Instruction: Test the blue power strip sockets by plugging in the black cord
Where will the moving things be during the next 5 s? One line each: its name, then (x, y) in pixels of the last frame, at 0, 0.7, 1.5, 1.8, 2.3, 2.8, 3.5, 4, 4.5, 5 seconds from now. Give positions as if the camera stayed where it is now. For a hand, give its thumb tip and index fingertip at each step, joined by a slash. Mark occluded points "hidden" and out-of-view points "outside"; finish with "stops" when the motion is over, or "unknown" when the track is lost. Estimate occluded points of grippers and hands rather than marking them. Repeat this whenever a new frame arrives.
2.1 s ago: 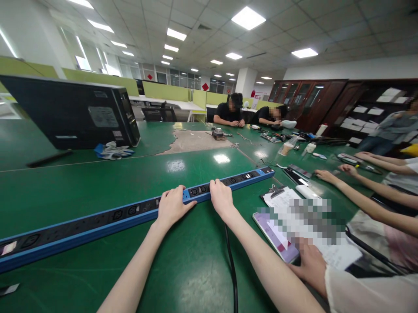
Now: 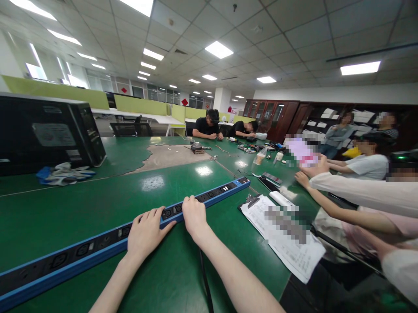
black power cord with plug: (203, 270) (203, 266) (202, 266) (201, 259) (203, 256) (202, 251) (202, 253) (205, 254) (222, 231) (227, 241)
left hand: (173, 220)/(166, 209) (173, 221)/(167, 208) (173, 221)/(166, 208) (168, 224)/(164, 209) (166, 225)/(162, 209) (166, 225)/(161, 209) (182, 216)/(176, 203) (185, 214)/(179, 202) stops
right hand: (190, 204)/(188, 204) (192, 204)/(189, 203) (192, 204)/(189, 203) (187, 203)/(188, 201) (182, 204)/(184, 201) (180, 203)/(184, 200) (184, 205)/(187, 199) (185, 203)/(187, 200) (198, 179)/(200, 176) (204, 191)/(205, 190)

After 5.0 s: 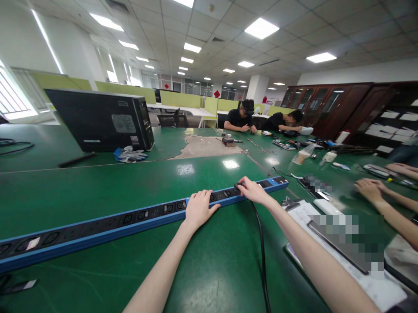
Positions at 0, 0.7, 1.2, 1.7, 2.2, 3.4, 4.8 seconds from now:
black power cord with plug: (263, 243) (238, 248) (207, 230) (227, 226) (229, 225) stops
left hand: (220, 205)/(214, 193) (245, 201)/(249, 213) (209, 181)/(210, 184) (202, 201)/(202, 192) (209, 207)/(203, 194) (207, 207)/(202, 194) (218, 205)/(210, 194)
right hand: (240, 186)/(240, 184) (237, 167)/(229, 165) (237, 187)/(239, 186) (236, 181)/(242, 183) (235, 180)/(240, 185) (231, 186)/(236, 184) (227, 180)/(232, 184)

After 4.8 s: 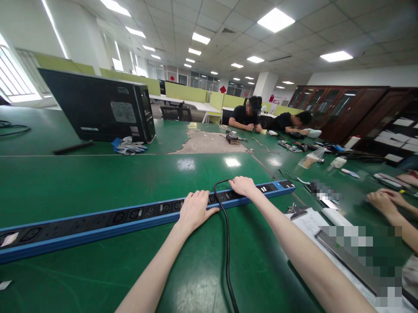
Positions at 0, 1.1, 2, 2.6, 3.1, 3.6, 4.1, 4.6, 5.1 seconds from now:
black power cord with plug: (228, 228) (228, 228) (227, 228) (228, 231) (229, 232) (229, 224) (229, 231) (256, 245) (285, 249)
right hand: (230, 181)/(236, 185) (228, 177)/(235, 183) (231, 183)/(237, 184) (235, 184)/(240, 186) (234, 186)/(239, 188) (248, 166)/(251, 163) (262, 181)/(260, 185) (261, 193)/(258, 186) (261, 187)/(260, 185)

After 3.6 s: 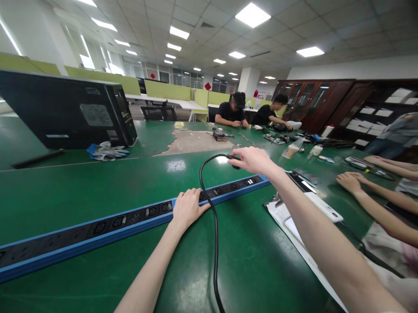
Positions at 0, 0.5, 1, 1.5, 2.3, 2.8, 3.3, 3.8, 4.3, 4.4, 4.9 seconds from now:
black power cord with plug: (216, 217) (218, 224) (244, 233) (269, 234) (270, 232) (270, 231) (271, 230) (270, 226) (271, 226) (271, 227) (270, 230)
right hand: (230, 160)/(234, 157) (245, 173)/(244, 177) (247, 185)/(243, 179) (246, 179)/(245, 177) (244, 182)/(244, 179) (243, 183)/(244, 180) (242, 183)/(246, 183) (240, 184)/(245, 185) (240, 184)/(245, 185) (240, 184)/(246, 185) (238, 184)/(245, 182)

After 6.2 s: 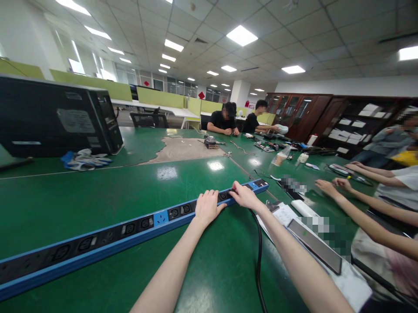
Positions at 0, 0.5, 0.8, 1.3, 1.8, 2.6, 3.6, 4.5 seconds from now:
black power cord with plug: (260, 245) (260, 245) (259, 246) (260, 244) (261, 242) (276, 232) stops
right hand: (231, 192)/(234, 190) (229, 192)/(234, 189) (230, 192)/(233, 189) (231, 191)/(234, 190) (242, 178)/(243, 176) (251, 179)/(254, 180) (249, 186)/(252, 183) (250, 186)/(252, 185)

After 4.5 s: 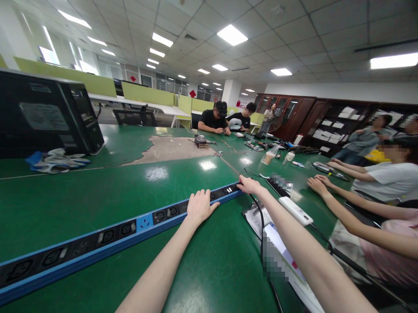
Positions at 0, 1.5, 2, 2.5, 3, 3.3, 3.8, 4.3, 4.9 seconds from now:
black power cord with plug: (263, 231) (282, 212) (279, 230) (279, 237) stops
right hand: (238, 186)/(241, 184) (260, 162)/(261, 160) (248, 181)/(250, 180) (245, 181)/(248, 180) (245, 182)/(247, 181) stops

